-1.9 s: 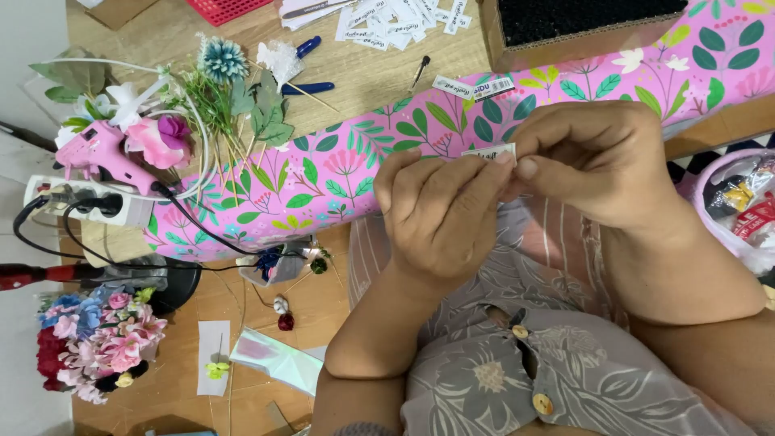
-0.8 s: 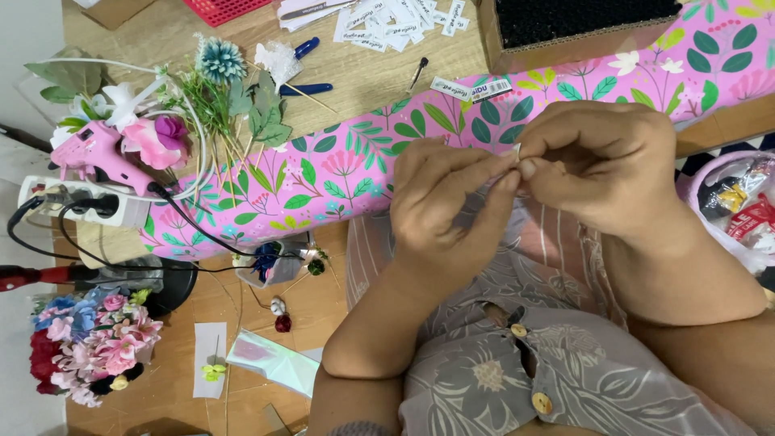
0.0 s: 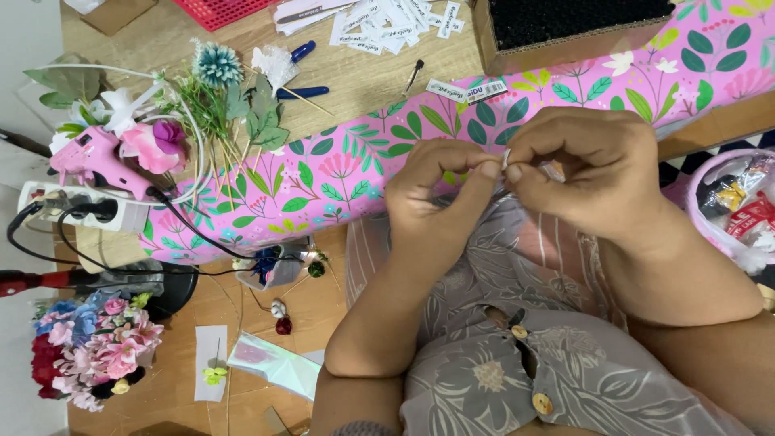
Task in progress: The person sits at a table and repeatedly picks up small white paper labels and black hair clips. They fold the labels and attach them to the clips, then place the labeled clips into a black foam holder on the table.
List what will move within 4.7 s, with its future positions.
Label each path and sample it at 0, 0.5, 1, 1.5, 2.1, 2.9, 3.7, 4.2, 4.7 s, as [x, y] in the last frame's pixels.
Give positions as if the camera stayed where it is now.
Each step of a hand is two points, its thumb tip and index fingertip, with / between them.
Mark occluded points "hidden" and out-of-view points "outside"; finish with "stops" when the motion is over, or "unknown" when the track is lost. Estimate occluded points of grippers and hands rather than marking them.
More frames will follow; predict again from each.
small white printed label: [505, 159] [502, 148] [533, 131] [492, 122] [477, 131] [463, 149] [523, 75] [521, 85] [490, 117]
slim black-tipped clip: [414, 76] [414, 76] [414, 76] [414, 76] [414, 76] [414, 76] [415, 76] [444, 62] [477, 100]
left hand: [492, 164]/[492, 168] [470, 152]/[475, 148] [513, 136]/[515, 133] [457, 119]/[460, 110] [444, 115]/[451, 108] [458, 143]/[460, 149] [420, 90]/[409, 84] [440, 89]/[442, 79] [478, 131]/[471, 120]
right hand: [505, 161]/[514, 170] [516, 150]/[519, 152] [530, 144]/[529, 148] outside [608, 31]/[638, 27] [468, 153]/[465, 134] [540, 83]/[544, 81] [532, 98]/[547, 88] [506, 117]/[527, 122]

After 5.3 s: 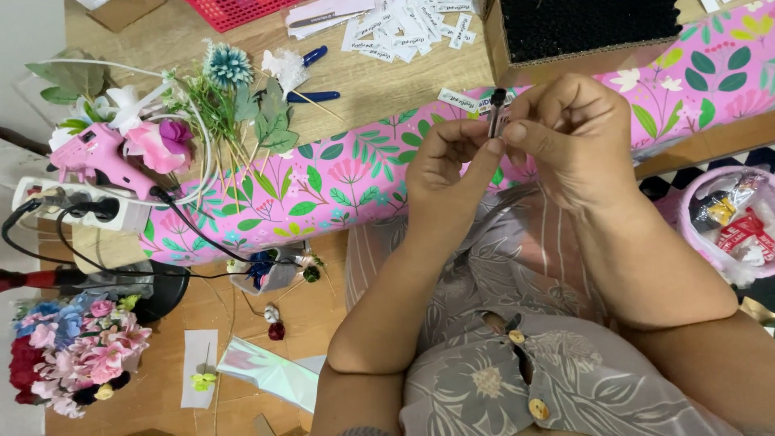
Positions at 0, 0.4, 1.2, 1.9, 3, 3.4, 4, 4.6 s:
small white printed label: [503, 126] [506, 125] [520, 123] [539, 125] [546, 128] [542, 130] [554, 135] [541, 124]
slim black-tipped clip: [495, 114] [504, 119] [509, 113] [533, 125] [543, 125] [541, 128] [555, 133] [544, 121]
left hand: [496, 144]/[485, 130] [503, 144]/[489, 135] [504, 146]/[495, 127] [516, 156]/[520, 141] [531, 158]/[522, 144] [524, 162]/[523, 146] [528, 166]/[539, 153] [527, 159]/[524, 147]
right hand: [504, 129]/[549, 133] [506, 124]/[560, 132] [541, 117]/[555, 116] [545, 126]/[563, 126] [572, 139]/[574, 134] [556, 127]/[563, 130] [552, 147]/[575, 147] [550, 137]/[551, 133]

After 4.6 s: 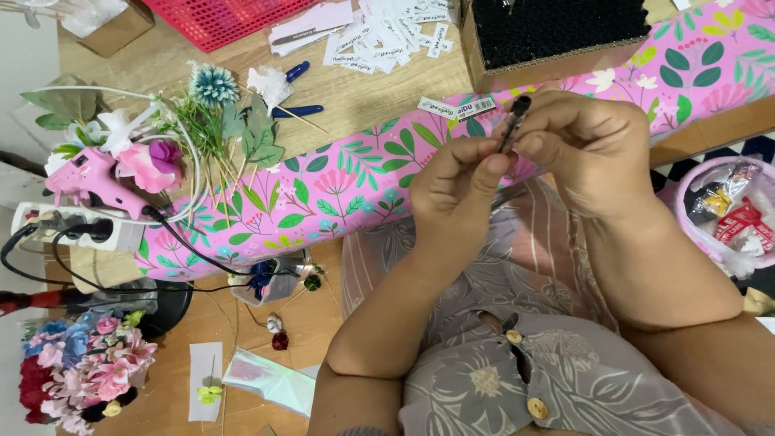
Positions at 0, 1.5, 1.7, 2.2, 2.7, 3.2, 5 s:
slim black-tipped clip: [512, 125] [515, 126] [507, 120] [469, 107] [491, 104] [495, 101] outside
left hand: [499, 162]/[496, 151] [501, 156]/[528, 169] [494, 153]/[522, 166] [465, 143]/[497, 145] [487, 135]/[516, 143] [490, 130]/[517, 140] [461, 129]/[470, 103]
right hand: [520, 140]/[522, 136] [574, 100]/[543, 79] [569, 86]/[571, 75] [577, 120]/[578, 89] [670, 82]/[678, 78] [673, 86]/[735, 44] outside

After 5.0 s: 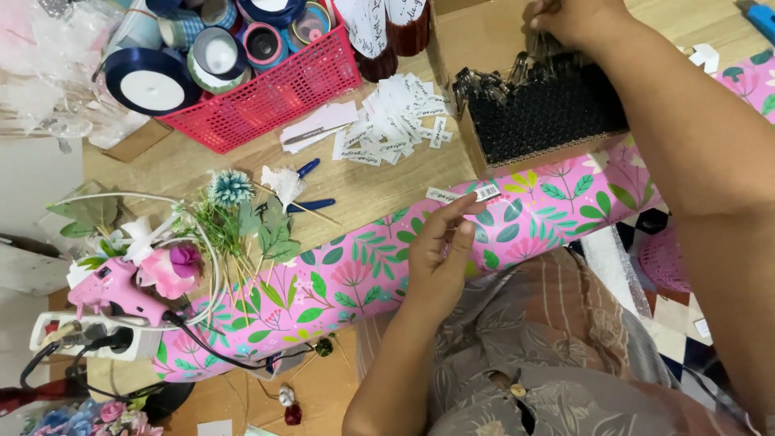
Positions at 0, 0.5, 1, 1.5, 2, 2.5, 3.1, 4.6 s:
small white printed label: [442, 195] [442, 195] [442, 195] [442, 195] [431, 191] [427, 261] [521, 349] [538, 349]
left hand: [469, 226]/[473, 197] [470, 224]/[477, 199] [457, 221]/[465, 196] [406, 237]/[410, 213] [397, 249]/[401, 225] [435, 255]/[423, 234] [515, 311]/[513, 312] [528, 316]/[526, 321]

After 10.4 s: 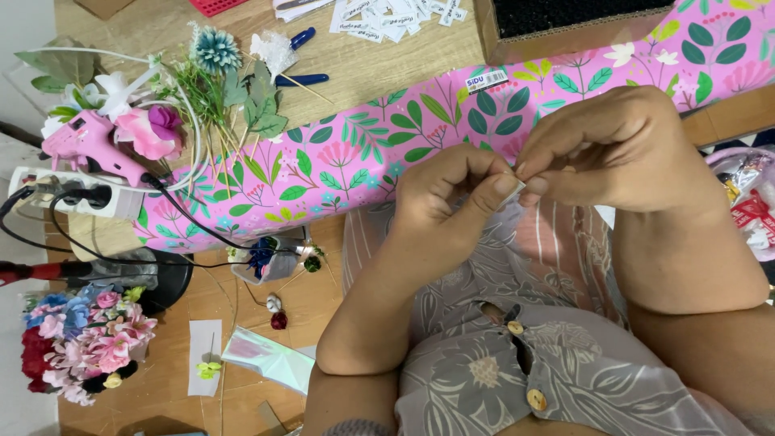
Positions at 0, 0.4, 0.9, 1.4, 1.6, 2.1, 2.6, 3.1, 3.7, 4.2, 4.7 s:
small white printed label: [515, 190] [514, 188] [515, 185] [517, 183] [518, 184] [519, 184] [519, 184] [508, 178] [518, 151] [523, 166] [528, 171]
left hand: [511, 179]/[509, 185] [510, 176]/[508, 184] [510, 175]/[507, 183] [510, 176]/[507, 185] [510, 177]/[507, 186] [512, 177]/[510, 185] [515, 175]/[513, 184] [505, 165]/[503, 168] [515, 166]/[509, 152] [514, 177]/[515, 160] [515, 178]/[522, 165]
right hand: [522, 185]/[523, 172] [520, 186]/[522, 169] [522, 176]/[526, 167] [522, 179]/[524, 168] [521, 184]/[524, 172] [522, 184]/[525, 171] [522, 186]/[527, 171] [528, 171]/[522, 152] [523, 153]/[545, 143] [534, 160]/[551, 157] [530, 166]/[544, 164]

